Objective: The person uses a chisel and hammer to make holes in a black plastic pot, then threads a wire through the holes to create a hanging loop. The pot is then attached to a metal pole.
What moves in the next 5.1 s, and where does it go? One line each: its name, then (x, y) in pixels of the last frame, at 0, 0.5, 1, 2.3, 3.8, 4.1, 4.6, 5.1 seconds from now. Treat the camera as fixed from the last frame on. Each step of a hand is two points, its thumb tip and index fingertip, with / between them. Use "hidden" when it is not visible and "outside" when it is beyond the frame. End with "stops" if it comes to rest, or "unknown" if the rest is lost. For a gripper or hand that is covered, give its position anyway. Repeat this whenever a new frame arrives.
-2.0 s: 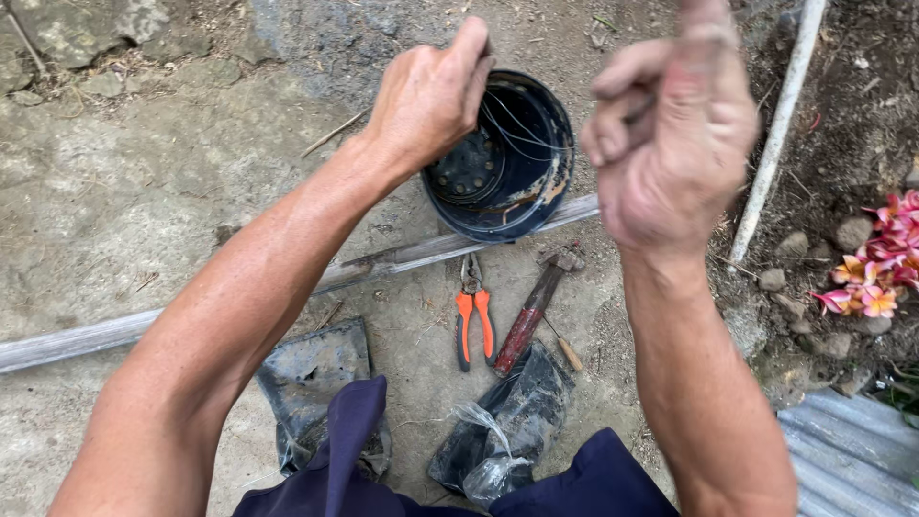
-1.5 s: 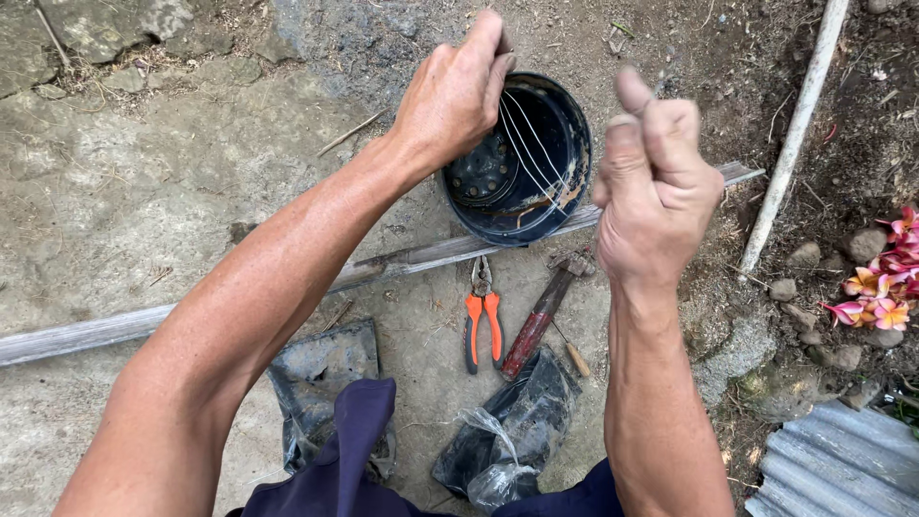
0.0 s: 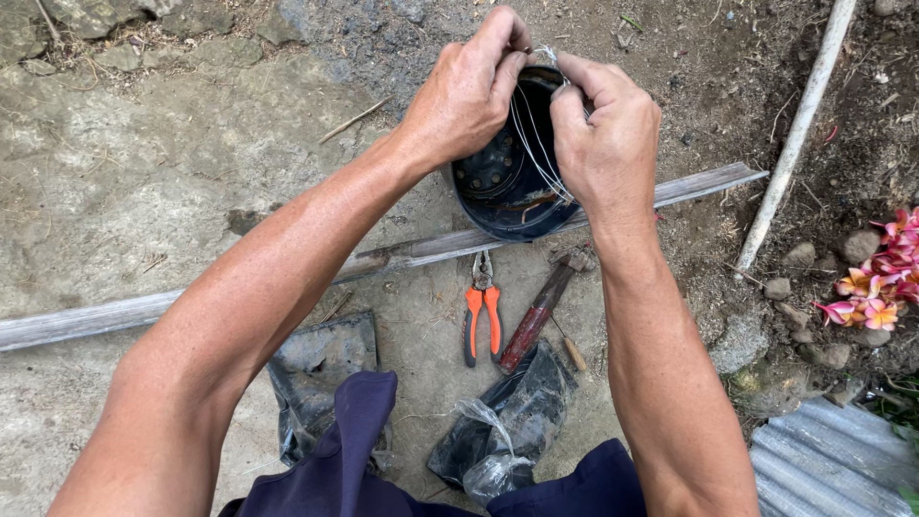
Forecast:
black plastic pot with mud stains: (520, 158) (519, 156) (519, 157) (500, 169) (518, 171) (514, 169) (518, 172) (522, 165)
thin metal wire strands: (546, 172) (536, 180) (525, 188) (509, 186) (527, 193) stops
left hand: (535, 43)/(531, 33) (533, 35)/(534, 24) (530, 34)/(530, 20) (531, 41)/(524, 29) (544, 72)/(543, 69) (537, 64)/(538, 61) (531, 82)/(539, 74) (517, 86)/(543, 82)
right hand: (569, 81)/(566, 52) (553, 66)/(552, 46) (544, 59)/(551, 48) (540, 56)/(567, 66) (544, 68)/(570, 71) (539, 100)/(550, 73) (546, 82)/(573, 61) (541, 80)/(560, 40)

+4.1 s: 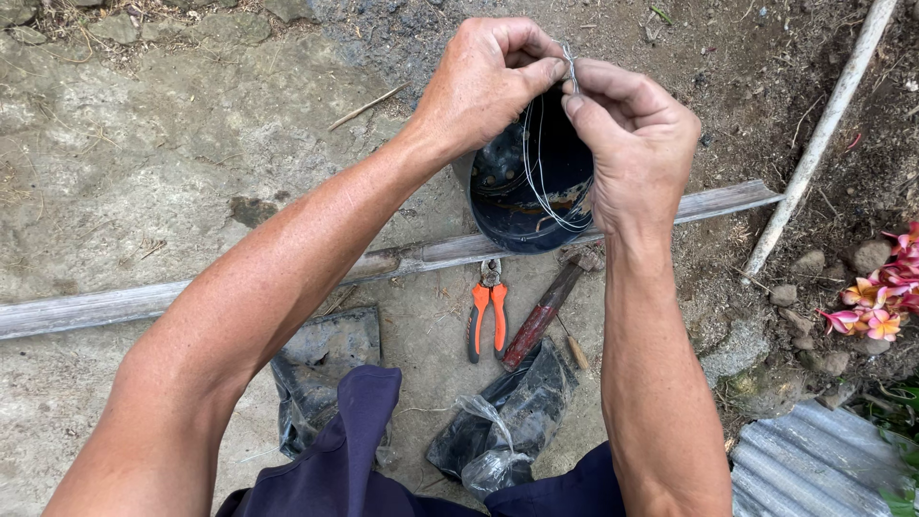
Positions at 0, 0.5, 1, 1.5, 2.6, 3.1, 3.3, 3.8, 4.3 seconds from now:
black plastic pot with mud stains: (534, 169) (539, 173) (544, 166) (545, 164) (549, 160) stops
thin metal wire strands: (546, 198) (547, 199) (549, 201) (552, 194) hidden (650, 39) (702, 61) (730, 88) (757, 114)
left hand: (567, 60)/(568, 56) (560, 79)/(568, 71) (544, 83)/(572, 79) (548, 76)/(570, 68) (550, 65)/(586, 60) (552, 85)/(577, 63) (573, 88)/(574, 74) (579, 64)/(575, 72) (565, 70)/(567, 65)
right hand: (569, 99)/(583, 71) (576, 80)/(606, 59) (572, 78)/(595, 35) (578, 60)/(580, 51) unknown

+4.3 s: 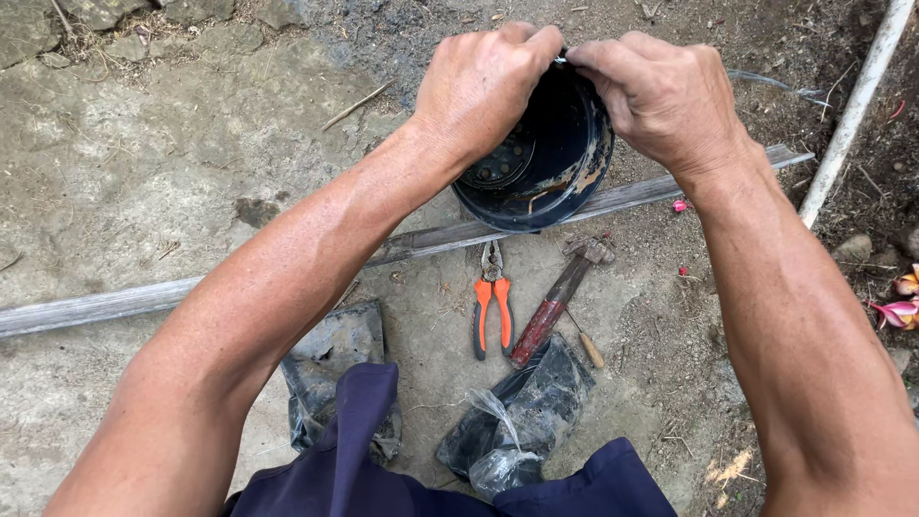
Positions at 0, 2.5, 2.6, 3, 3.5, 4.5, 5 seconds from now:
black plastic pot with mud stains: (536, 149) (542, 145) (542, 145) (543, 147) (553, 154) (578, 175) (578, 175)
thin metal wire strands: (747, 78) (555, 136) (553, 135) (567, 144) (580, 168) (601, 182) (572, 215)
right hand: (594, 66)/(578, 59) (596, 162)/(555, 132) (597, 164)/(557, 134) (596, 173)/(576, 148) (632, 194)/(608, 180) (658, 228)/(653, 215) (619, 255)/(618, 249)

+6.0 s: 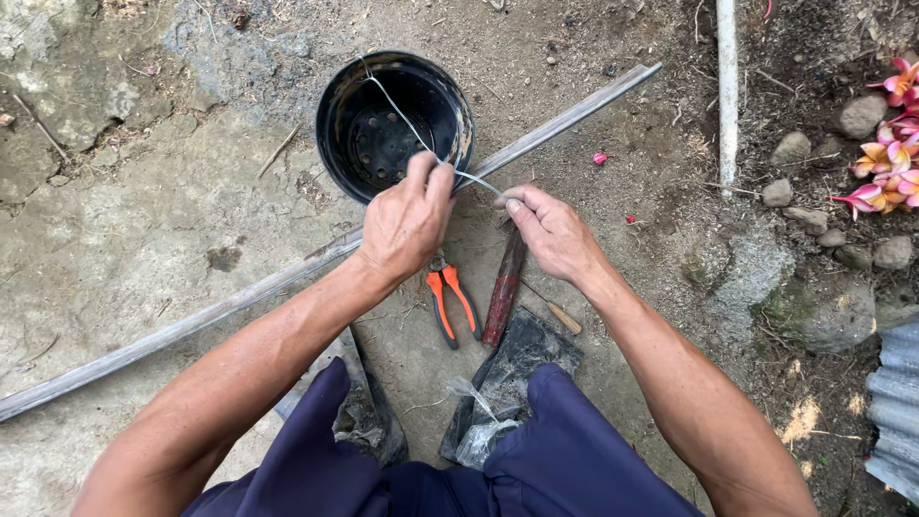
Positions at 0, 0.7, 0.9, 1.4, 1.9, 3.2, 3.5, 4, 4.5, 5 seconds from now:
thin metal wire strands: (435, 155) (439, 160) (435, 168) (434, 176) (431, 177) (435, 155) (439, 153) (436, 159) (420, 166) (421, 155)
long gray pole: (342, 247) (335, 247) (335, 247) (337, 246) (338, 245) (299, 268) (295, 270) (294, 275) (298, 271) (274, 287)
left hand: (450, 200)/(448, 168) (451, 201)/(421, 153) (451, 203)/(426, 150) (452, 204)/(434, 164) (452, 202)/(431, 163) (425, 211)/(429, 157) (424, 213)/(440, 152) (425, 216)/(443, 156) (425, 216)/(444, 168) (426, 180)/(410, 152)
right hand: (509, 202)/(498, 198) (512, 216)/(500, 195) (508, 224)/(490, 196) (513, 218)/(510, 207) (490, 228)/(489, 218) (497, 194)/(488, 174) (494, 200)/(489, 181) (493, 207)/(491, 193) (468, 216)/(461, 198) (473, 206)/(463, 200)

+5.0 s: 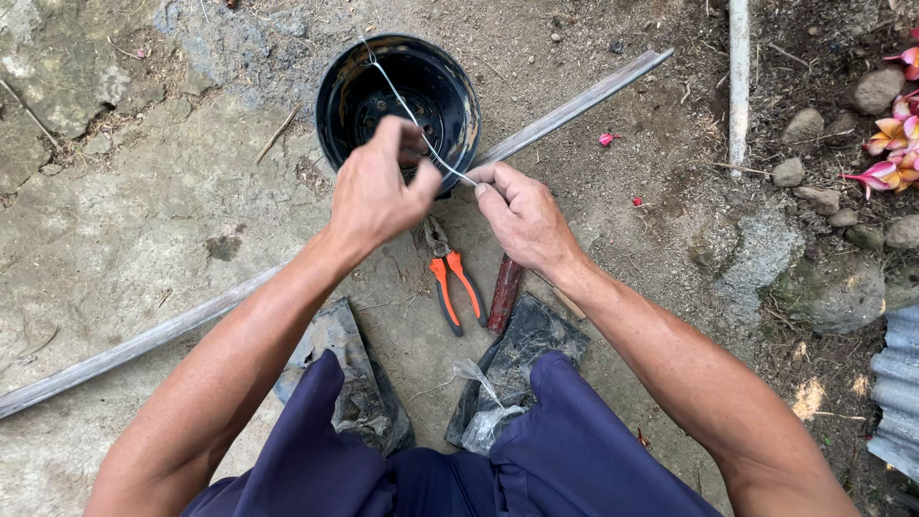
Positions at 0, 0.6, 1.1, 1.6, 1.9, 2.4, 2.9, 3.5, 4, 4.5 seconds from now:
black plastic pot with mud stains: (398, 112) (398, 112) (398, 112) (382, 117) (361, 108) (265, 82) (380, 140) outside outside outside
thin metal wire strands: (424, 136) (410, 139) (414, 143) (401, 133) (379, 116) (322, 17) outside outside outside outside
long gray pole: (276, 274) (276, 274) (276, 274) (285, 271) (229, 291) (290, 141) (346, 98) (506, 46) (485, 62) (554, 30)
left hand: (429, 162)/(412, 134) (393, 91)/(416, 102) (420, 159)/(390, 134) (418, 207)/(425, 180) (410, 202)/(436, 139) (327, 176)/(348, 16) (356, 165)/outside (495, 95)/outside (449, 101)/outside (447, 104)/outside
right hand: (478, 189)/(467, 182) (466, 187)/(465, 187) (471, 198)/(470, 189) (474, 193)/(468, 181) (467, 183)/(461, 161) (450, 92)/(458, 67) (468, 136)/(465, 109) (488, 127)/(477, 96) (491, 128)/(475, 92) (503, 105)/(497, 96)

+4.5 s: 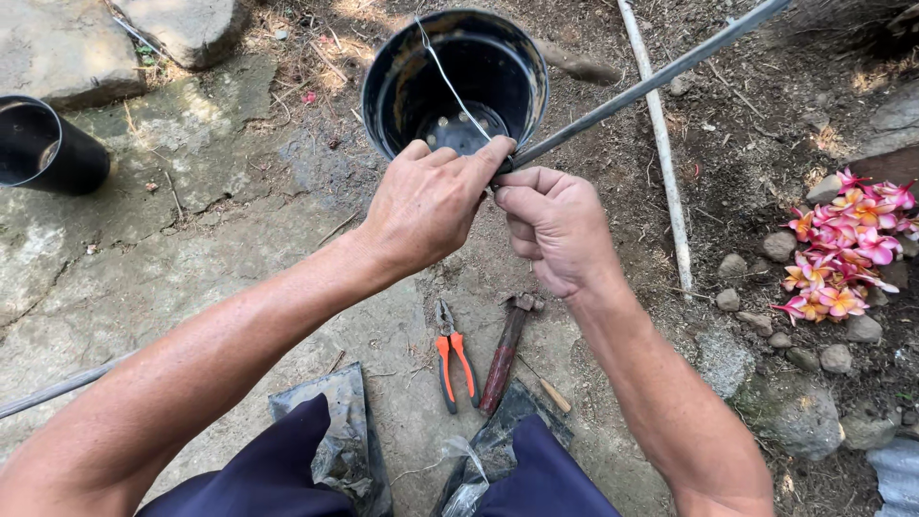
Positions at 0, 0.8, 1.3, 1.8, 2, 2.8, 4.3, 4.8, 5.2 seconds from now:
black plastic pot with mud stains: (455, 89) (450, 133) (458, 138) (457, 128) (454, 132) (449, 131) (453, 132) (454, 141) (454, 147)
thin metal wire strands: (459, 101) (454, 139) (464, 139) (465, 136) (459, 142) (451, 141) (460, 148) (460, 154) (459, 161)
long gray pole: (524, 155) (485, 197) (481, 188) (486, 189) (487, 194) (508, 193) (506, 191) (511, 200) (502, 206)
left hand: (469, 191)/(501, 137) (476, 216)/(492, 171) (482, 212)/(501, 154) (472, 210)/(500, 149) (459, 220)/(496, 157) (452, 230)/(486, 179) (456, 237)/(495, 173) (457, 235)/(492, 188) (458, 232)/(493, 191)
right hand: (500, 193)/(497, 188) (521, 194)/(528, 194) (525, 198)/(528, 206) (480, 226)/(477, 219) (476, 229)/(467, 227) (503, 209)/(503, 215) (471, 231)/(459, 236) (502, 215)/(496, 225) (515, 214)/(510, 210)

